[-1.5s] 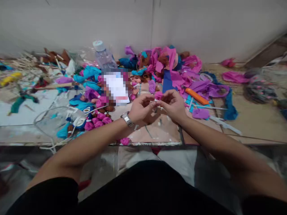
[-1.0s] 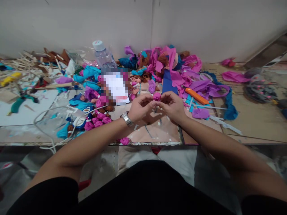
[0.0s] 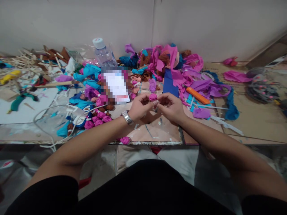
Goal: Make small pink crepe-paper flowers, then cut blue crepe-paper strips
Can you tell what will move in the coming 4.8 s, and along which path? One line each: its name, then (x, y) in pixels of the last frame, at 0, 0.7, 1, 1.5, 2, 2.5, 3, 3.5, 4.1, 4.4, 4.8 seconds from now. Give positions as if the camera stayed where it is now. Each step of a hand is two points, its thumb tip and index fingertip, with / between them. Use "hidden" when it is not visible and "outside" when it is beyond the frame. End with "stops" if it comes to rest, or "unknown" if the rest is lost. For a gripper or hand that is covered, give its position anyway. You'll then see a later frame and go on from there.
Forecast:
short white tape strip: hidden hidden hidden (154, 104) (154, 104) (154, 104) hidden hidden (159, 102) (158, 102) (160, 101)
left hand: (160, 101)/(155, 100) (158, 100)/(155, 99) (158, 101)/(155, 99) (158, 99)/(156, 91) (158, 99)/(155, 94) (158, 99)/(155, 94) (160, 102)/(155, 96) (159, 104)/(156, 94) stops
right hand: (156, 104)/(157, 100) (157, 101)/(158, 97) (157, 101)/(159, 99) (156, 102)/(158, 96) (156, 100)/(156, 98) (156, 101)/(156, 98) (157, 100)/(156, 98) (157, 100)/(158, 97) (159, 97)/(160, 95) stops

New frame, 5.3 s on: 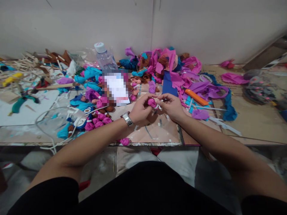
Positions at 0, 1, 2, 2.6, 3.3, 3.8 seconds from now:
small pink crepe-paper flower: (152, 103) (152, 99) (151, 100) (153, 98) (147, 90) (155, 95)
left hand: (153, 106)/(157, 98) (156, 99)/(156, 97) (157, 106)/(155, 97) (159, 103)/(149, 102) (151, 93)/(146, 93) (155, 97)/(154, 97)
right hand: (157, 101)/(158, 99) (160, 99)/(163, 94) (168, 98)/(168, 91) (165, 104)/(164, 96) (162, 101)/(163, 94) (158, 106)/(160, 99)

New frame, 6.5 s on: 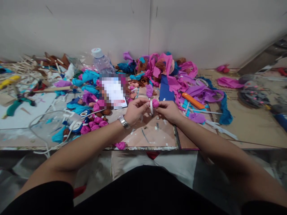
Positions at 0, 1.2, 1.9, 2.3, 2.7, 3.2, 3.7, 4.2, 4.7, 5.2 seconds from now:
small pink crepe-paper flower: (155, 103) (149, 103) (149, 104) (154, 104) (154, 104) (155, 104) (156, 108) (157, 110) stops
left hand: (152, 103)/(150, 103) (150, 101)/(148, 101) (151, 102)/(148, 102) (153, 104)/(151, 104) (153, 105)/(151, 105) (153, 105)/(152, 104) (154, 106)/(154, 105) (154, 108)/(154, 106) (155, 112)/(157, 110) (157, 111)/(155, 110)
right hand: (153, 108)/(153, 109) (149, 115)/(154, 110) (153, 109)/(155, 101) (154, 111)/(151, 110) (154, 110)/(152, 108) (155, 109)/(154, 108) (155, 107)/(155, 107) (157, 104)/(157, 103) stops

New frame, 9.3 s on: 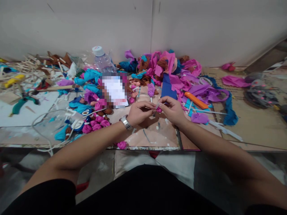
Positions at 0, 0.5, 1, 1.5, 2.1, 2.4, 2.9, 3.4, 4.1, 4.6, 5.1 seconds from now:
left hand: (157, 111)/(155, 110) (157, 110)/(155, 109) (157, 111)/(155, 110) (156, 109)/(155, 109) (154, 110)/(156, 110) (156, 110)/(156, 110) (156, 110)/(153, 109) (156, 110)/(153, 109) (155, 110)/(153, 108) (156, 108)/(152, 106) (156, 107)/(154, 103)

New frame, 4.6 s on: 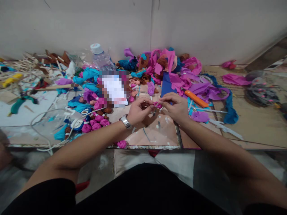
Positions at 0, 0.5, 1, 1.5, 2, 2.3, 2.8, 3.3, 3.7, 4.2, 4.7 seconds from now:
short white tape strip: hidden hidden hidden hidden hidden hidden hidden hidden (157, 104) (158, 104) (155, 97)
left hand: (156, 106)/(152, 104) (156, 106)/(154, 102) (155, 107)/(156, 104) (155, 108)/(156, 106) (156, 108)/(156, 107) (158, 110)/(156, 109) (157, 109)/(154, 110) (157, 109)/(157, 109) (156, 107)/(155, 106) (157, 107)/(156, 107) (155, 104)/(154, 103)

